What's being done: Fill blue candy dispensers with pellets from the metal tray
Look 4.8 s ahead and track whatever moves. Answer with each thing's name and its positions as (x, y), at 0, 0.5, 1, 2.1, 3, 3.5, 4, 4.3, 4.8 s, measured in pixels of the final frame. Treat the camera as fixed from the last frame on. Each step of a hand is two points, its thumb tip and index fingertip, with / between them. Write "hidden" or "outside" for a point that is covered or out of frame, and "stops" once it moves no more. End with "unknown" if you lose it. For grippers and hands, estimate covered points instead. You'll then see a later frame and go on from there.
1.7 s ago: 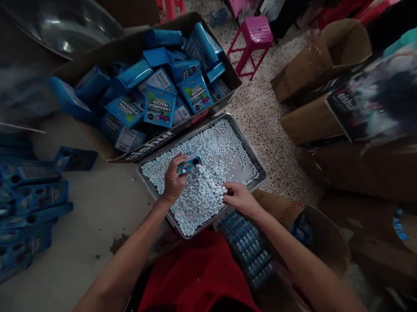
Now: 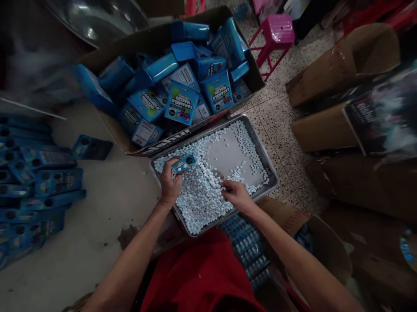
blue candy dispenser: (184, 164) (186, 168) (178, 171) (180, 176) (141, 185) (67, 178) stops
narrow metal scoop: (216, 179) (203, 181) (231, 178) (205, 186) (237, 180) (222, 174) (202, 173) (201, 183) (198, 184)
blue candy dispenser: (147, 133) (147, 133) (147, 133) (147, 133) (147, 133) (147, 133) (139, 128) (141, 172) (187, 167)
left hand: (184, 169)/(180, 160) (181, 173)/(186, 165) (179, 177)/(174, 168) (175, 183)/(179, 173) (142, 191)/(130, 184) (100, 164)/(85, 157) (140, 137)/(132, 119) (138, 179)/(128, 165) (185, 174)/(182, 168)
right hand: (223, 193)/(217, 189) (216, 194)/(215, 192) (243, 191)/(241, 191) (220, 191)/(216, 191) (244, 188)/(244, 186) (231, 189)/(226, 187) (207, 189)/(206, 188) (221, 207)/(218, 206) (212, 197)/(210, 195)

